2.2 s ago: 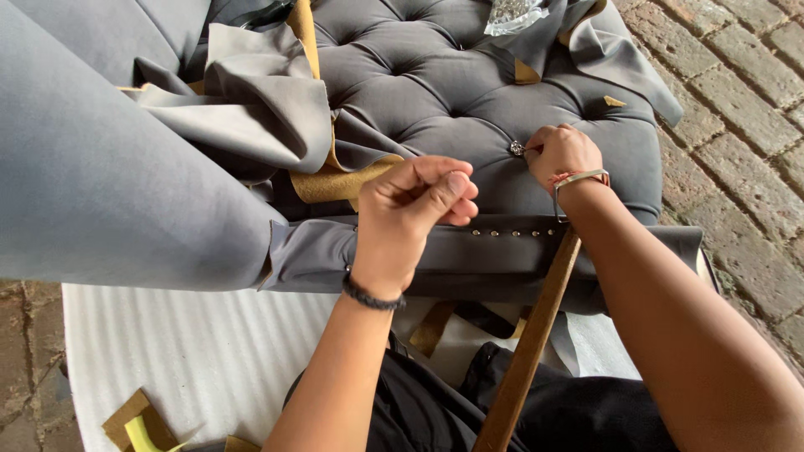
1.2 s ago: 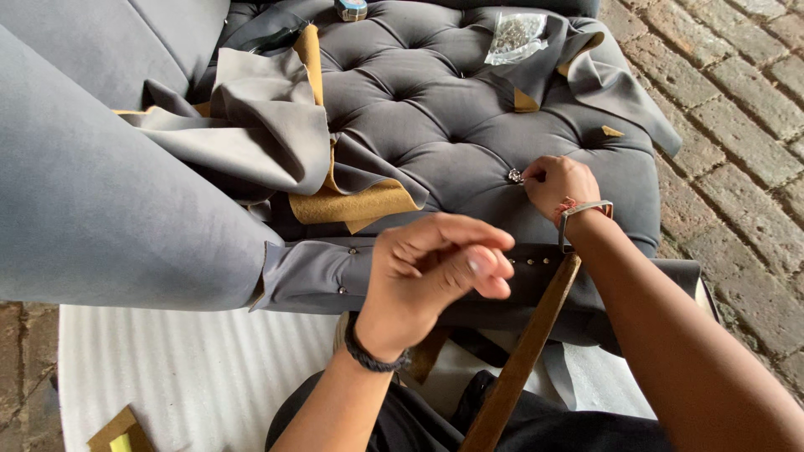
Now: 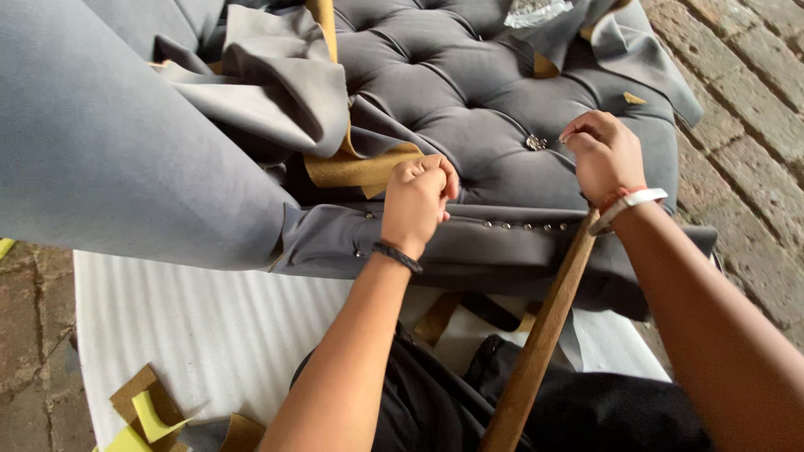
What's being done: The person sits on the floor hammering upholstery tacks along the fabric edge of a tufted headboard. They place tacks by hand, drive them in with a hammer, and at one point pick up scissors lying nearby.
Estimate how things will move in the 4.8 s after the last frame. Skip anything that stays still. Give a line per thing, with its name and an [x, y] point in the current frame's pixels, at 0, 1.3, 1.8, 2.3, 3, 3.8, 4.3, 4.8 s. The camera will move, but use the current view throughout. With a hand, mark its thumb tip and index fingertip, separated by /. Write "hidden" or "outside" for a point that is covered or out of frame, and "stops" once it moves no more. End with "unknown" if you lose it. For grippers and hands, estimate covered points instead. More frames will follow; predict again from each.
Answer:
wooden-handled hammer: [543, 333] [543, 333] [543, 333] [543, 333] [543, 333] [553, 370] [538, 369] [548, 374]
silver upholstery tack: [562, 138] [532, 231] [530, 234] [529, 232] [504, 229] [473, 218] stops
left hand: [447, 177]/[455, 192] [559, 264]/[547, 270] [546, 279]/[527, 287] [499, 215]/[504, 201] [484, 222]/[487, 220] [466, 220]/[467, 212] [474, 215]/[475, 209] [473, 214]/[479, 209]
right hand: [572, 141]/[565, 141] [535, 227]/[523, 234] [531, 228]/[521, 235] [529, 228]/[520, 235] [510, 226]/[506, 233] [535, 407]/[530, 376] [530, 379]/[537, 370] [544, 378]/[542, 366]

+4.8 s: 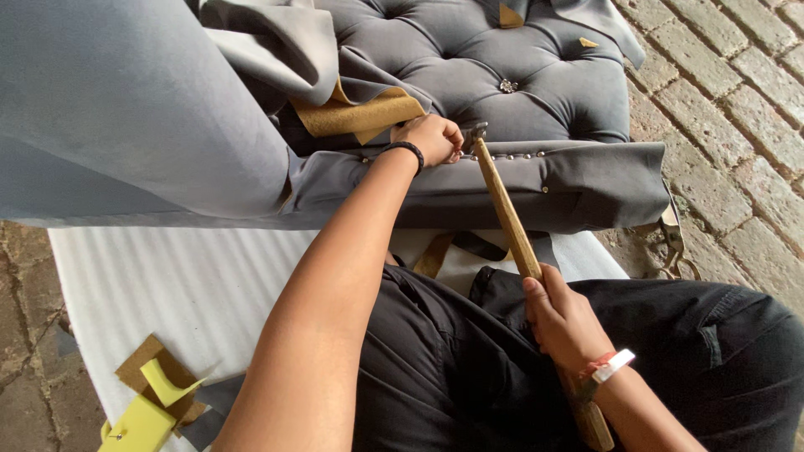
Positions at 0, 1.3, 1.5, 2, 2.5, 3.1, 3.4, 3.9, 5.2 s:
wooden-handled hammer: [533, 276] [543, 248] [532, 269] [539, 265] [537, 257] [604, 155] [630, 139] [628, 153] [585, 160]
silver upholstery tack: hidden hidden hidden hidden hidden hidden hidden [483, 89] [515, 193]
left hand: [453, 158]/[458, 153] [427, 137]/[447, 124] [427, 133]/[447, 121] [426, 134]/[442, 118] [426, 134]/[442, 120] [459, 126]/[457, 115] [488, 96]/[488, 89] [476, 83]/[474, 83] [512, 193]/[512, 186]
right hand: [530, 281]/[526, 277] [534, 279]/[535, 276] [531, 279]/[527, 282] [532, 279]/[543, 275] [528, 283]/[542, 277] [540, 199]/[535, 195] [537, 186]/[532, 192] [528, 185]/[527, 192] [524, 189]/[521, 195]

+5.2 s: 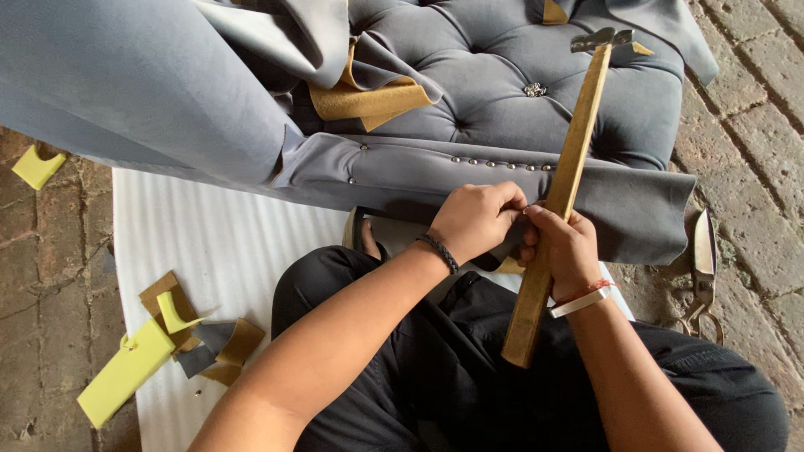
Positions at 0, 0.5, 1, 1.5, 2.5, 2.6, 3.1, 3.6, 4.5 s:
wooden-handled hammer: [562, 195] [548, 200] [518, 268] [504, 288] [510, 283] [507, 292] [509, 274] [527, 272] [585, 241]
silver upholstery tack: [523, 211] [482, 171] [445, 159] stops
left hand: [518, 210]/[520, 203] [472, 172]/[478, 168] [443, 165]/[445, 158] [454, 161]/[458, 158] [455, 159]/[461, 155] [455, 159]/[462, 154] [449, 153]/[459, 138] [445, 150]/[457, 134] [439, 126]/[444, 109]
right hand: [534, 208]/[530, 214] [518, 214]/[520, 226] [507, 284]/[505, 268] [493, 302]/[505, 292] [504, 300]/[514, 299] [502, 301]/[514, 301] [501, 301]/[511, 294] [510, 307]/[514, 301] [578, 232]/[598, 253]

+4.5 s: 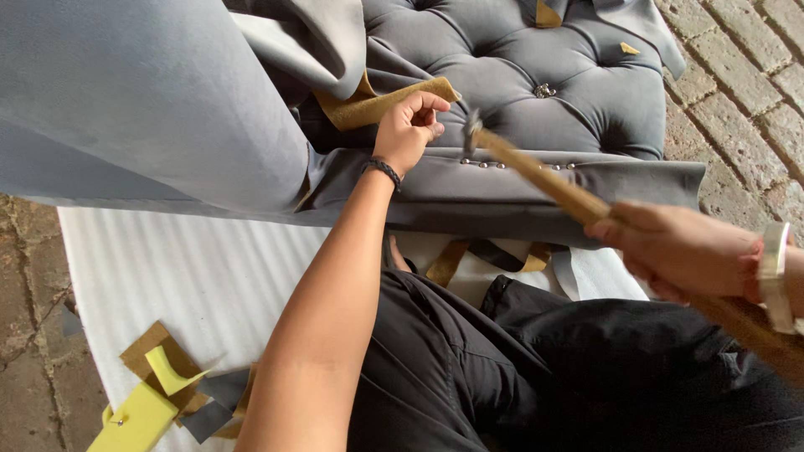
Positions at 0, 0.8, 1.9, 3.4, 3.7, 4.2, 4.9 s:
wooden-handled hammer: [622, 229] [624, 231] [580, 247] stops
large brass-handled scissors: hidden hidden [684, 258] [561, 202] [535, 229] [604, 185] [620, 99]
left hand: [441, 130]/[446, 113] [440, 130]/[444, 112] [409, 141]/[414, 139] [431, 135]/[437, 136] [430, 135]/[436, 136] [454, 144]/[448, 140] [495, 89]/[492, 83]
right hand: [605, 220]/[623, 238] [607, 232]/[628, 242] [667, 311]/[680, 301] [573, 220]/[630, 253] [533, 265]/[564, 286] [598, 222]/[595, 240] [611, 140]/[625, 127]

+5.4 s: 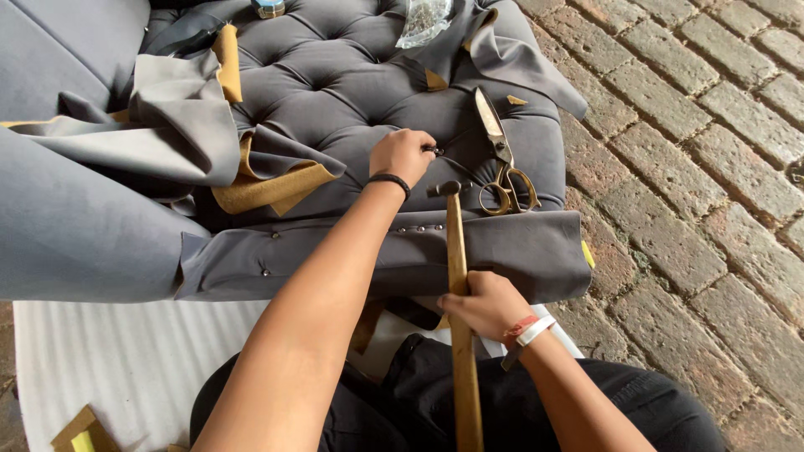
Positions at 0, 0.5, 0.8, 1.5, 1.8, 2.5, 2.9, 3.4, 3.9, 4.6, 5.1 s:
wooden-handled hammer: [461, 326] [488, 297] [470, 280] [452, 289] [436, 308] [406, 352] [412, 357] [409, 355] [387, 315] [401, 369] [430, 325]
silver upholstery tack: hidden [407, 161] [439, 256] [396, 234] [352, 222] [366, 216] [365, 217] [364, 218] stops
left hand: [427, 152]/[429, 145] [401, 161]/[402, 165] [432, 244]/[433, 245] [392, 227]/[396, 222] [356, 221]/[354, 214] [372, 216]/[372, 209] [368, 212]/[376, 209] [364, 211]/[375, 208] [345, 196]/[365, 179] [338, 199]/[356, 180] [335, 201]/[350, 183]
right hand: [440, 298]/[459, 303] [460, 249]/[454, 238] [451, 246]/[451, 250] [436, 256]/[441, 253] [441, 268]/[431, 236] [433, 356]/[439, 345] [441, 351]/[445, 353] [442, 350]/[453, 353] [425, 348]/[433, 341] [430, 353]/[454, 355] [457, 333]/[457, 339]

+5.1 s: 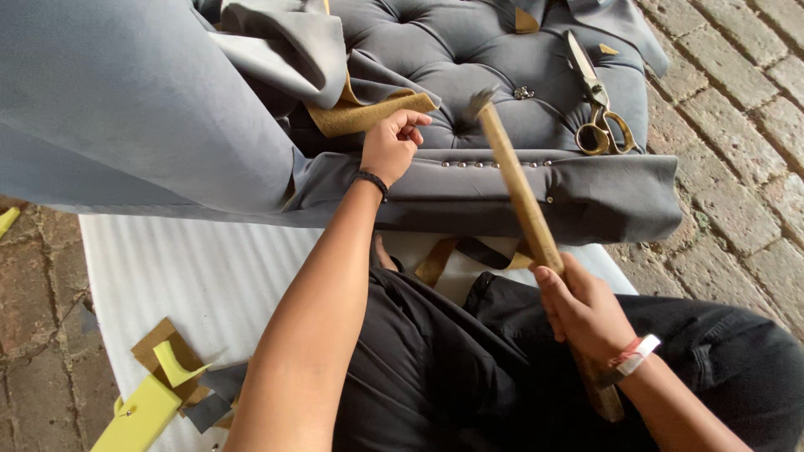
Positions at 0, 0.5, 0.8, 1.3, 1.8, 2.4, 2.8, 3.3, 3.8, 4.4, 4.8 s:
wooden-handled hammer: [543, 251] [569, 216] [557, 221] [555, 214] [570, 186] [488, 87] [488, 90] [524, 122] [514, 142] [516, 267] [512, 269]
silver upholstery tack: hidden hidden hidden hidden hidden hidden [449, 133] [502, 176] [466, 170] [429, 164] [431, 158]
left hand: [411, 142]/[429, 124] [492, 115]/[492, 103] [503, 92]/[506, 94] [492, 83]/[493, 86] [521, 211]/[523, 213] [440, 134]/[444, 140] [445, 130]/[446, 130] [497, 177]/[501, 173] [473, 182]/[480, 173] [424, 166]/[426, 163] [427, 161]/[429, 158]
right hand: [542, 270]/[534, 279] [543, 248]/[537, 248] [532, 250]/[526, 252] [532, 245]/[525, 248] [537, 234]/[528, 235] [468, 122]/[467, 130] [468, 117]/[470, 126] [506, 176]/[505, 180] [496, 184]/[494, 190] [515, 292]/[509, 276] [508, 289]/[511, 278]

